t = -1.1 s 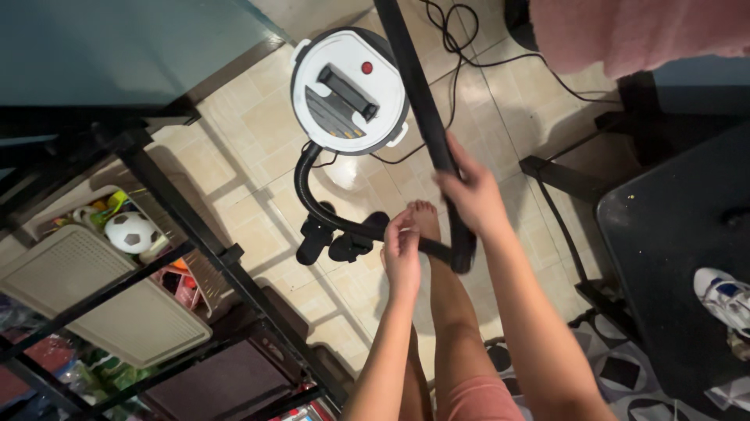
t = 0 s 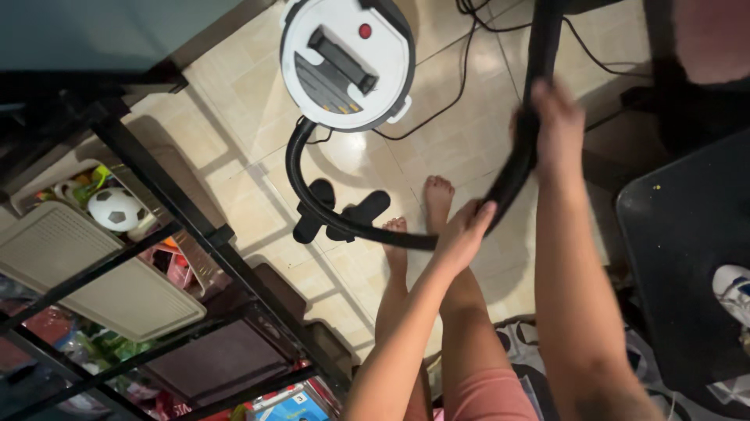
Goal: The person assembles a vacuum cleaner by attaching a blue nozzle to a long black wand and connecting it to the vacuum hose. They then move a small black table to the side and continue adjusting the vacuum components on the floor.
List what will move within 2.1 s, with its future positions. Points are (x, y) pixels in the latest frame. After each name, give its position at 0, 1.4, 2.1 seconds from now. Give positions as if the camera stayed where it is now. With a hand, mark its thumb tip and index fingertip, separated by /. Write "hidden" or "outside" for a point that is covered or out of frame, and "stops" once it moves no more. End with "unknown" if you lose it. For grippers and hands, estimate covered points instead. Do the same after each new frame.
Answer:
long black vacuum wand: (541, 64) (449, 159) (444, 212)
black vacuum hose: (357, 229) (357, 232) (376, 245)
left hand: (492, 205)/(489, 197) (470, 330)/(464, 287) (541, 9)/(556, 25)
right hand: (538, 84)/(529, 86) (470, 301)/(481, 266) (446, 316)/(455, 294)

